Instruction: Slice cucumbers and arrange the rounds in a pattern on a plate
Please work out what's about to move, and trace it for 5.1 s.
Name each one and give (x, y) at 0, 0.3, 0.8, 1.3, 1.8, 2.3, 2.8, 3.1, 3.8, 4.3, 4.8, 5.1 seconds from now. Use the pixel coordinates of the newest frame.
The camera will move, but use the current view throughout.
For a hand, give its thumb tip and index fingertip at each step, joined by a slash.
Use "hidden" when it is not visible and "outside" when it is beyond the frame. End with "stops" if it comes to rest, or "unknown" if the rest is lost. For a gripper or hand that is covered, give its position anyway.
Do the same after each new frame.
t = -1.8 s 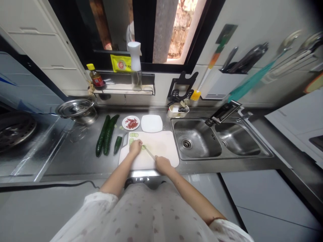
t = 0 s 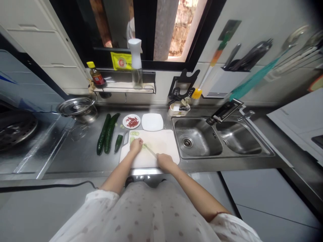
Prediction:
kitchen knife: (152, 152) (152, 152) (154, 154) (156, 151) (159, 147) stops
cucumber slice: (144, 146) (144, 146) (144, 146) (145, 145) (144, 145) (145, 148) (135, 147) (132, 145) stops
cucumber slice: (137, 134) (137, 134) (137, 134) (137, 134) (137, 134) (137, 134) (137, 134) (137, 134) (137, 134) (137, 134) (140, 137) (145, 144)
left hand: (141, 142)/(142, 142) (141, 142)/(142, 143) (141, 143)/(142, 142) (141, 144)/(142, 143) (143, 145)/(143, 144) (145, 147)/(144, 148) (134, 146)/(134, 146) (130, 145)/(130, 145) (132, 141)/(132, 139) (136, 134)/(137, 133) (138, 136)/(140, 135) (142, 143)/(144, 141)
right hand: (160, 160)/(158, 159) (160, 159)/(157, 158) (162, 161)/(160, 161) (161, 158)/(160, 158) (163, 154)/(162, 152) stops

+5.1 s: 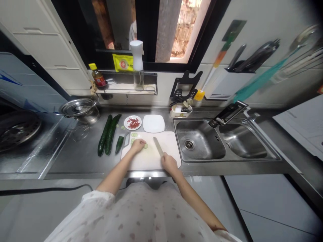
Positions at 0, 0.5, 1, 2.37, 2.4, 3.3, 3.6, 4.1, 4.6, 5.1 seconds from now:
kitchen knife: (159, 149) (159, 148) (159, 149) (156, 158) stops
right hand: (163, 156)/(163, 156) (163, 156)/(163, 157) (163, 156)/(163, 157) (163, 165)/(161, 164) stops

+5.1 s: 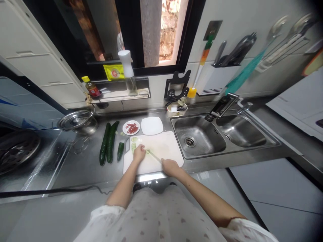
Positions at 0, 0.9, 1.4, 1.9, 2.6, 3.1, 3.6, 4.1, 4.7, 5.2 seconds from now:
cucumber slice: (148, 151) (149, 151) (150, 152) (149, 151) (136, 154) (133, 154) (135, 154) (135, 154) (135, 154) hidden
cucumber slice: (135, 139) (135, 139) (135, 139) (135, 139) (135, 139) (135, 139) (135, 139) (135, 139) (139, 141) (147, 151)
left hand: (142, 150)/(144, 147) (145, 151)/(145, 147) (147, 152)/(146, 149) (147, 151)/(147, 151) (136, 154)/(135, 155) (130, 154)/(132, 153) (132, 148)/(132, 146) (134, 140)/(134, 139) (137, 140)/(137, 139) (147, 149)/(148, 150)
right hand: (164, 164)/(163, 164) (167, 166)/(164, 165) (167, 167)/(168, 167) (167, 161)/(167, 161) (164, 161)/(165, 162) (164, 161)/(165, 162) (167, 161)/(167, 162) stops

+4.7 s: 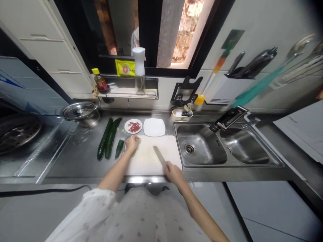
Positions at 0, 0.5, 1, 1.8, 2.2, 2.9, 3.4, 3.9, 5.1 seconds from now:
kitchen knife: (160, 158) (162, 159) (160, 160) (156, 163) (156, 163) (156, 163) (156, 162) stops
cucumber slice: (139, 141) (146, 152) stops
left hand: (138, 140)/(138, 139) (146, 150)/(147, 151) (143, 148)/(146, 146) (143, 150)/(144, 149) stops
right hand: (166, 166)/(166, 167) (167, 168)/(167, 169) (165, 168)/(166, 170) (162, 170)/(162, 171) (162, 171)/(162, 171) (163, 170)/(162, 170) (163, 170)/(161, 169) (161, 168)/(160, 167) (161, 167)/(159, 167)

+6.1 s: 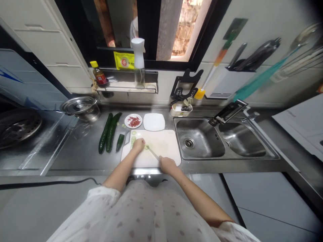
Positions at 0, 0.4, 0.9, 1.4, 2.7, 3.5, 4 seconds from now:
kitchen knife: (155, 155) (154, 153) (157, 156) (162, 149) stops
cucumber slice: (147, 147) (147, 147) (147, 147) (148, 147) (133, 149) stops
left hand: (143, 144)/(144, 144) (143, 144)/(144, 144) (144, 144)/(145, 144) (146, 146)/(147, 146) (131, 148)/(133, 147) (131, 149)/(132, 148) (128, 141)/(128, 139)
right hand: (162, 161)/(160, 161) (162, 160)/(160, 159) (165, 162)/(163, 161) (167, 156)/(167, 158) (165, 153)/(165, 155) stops

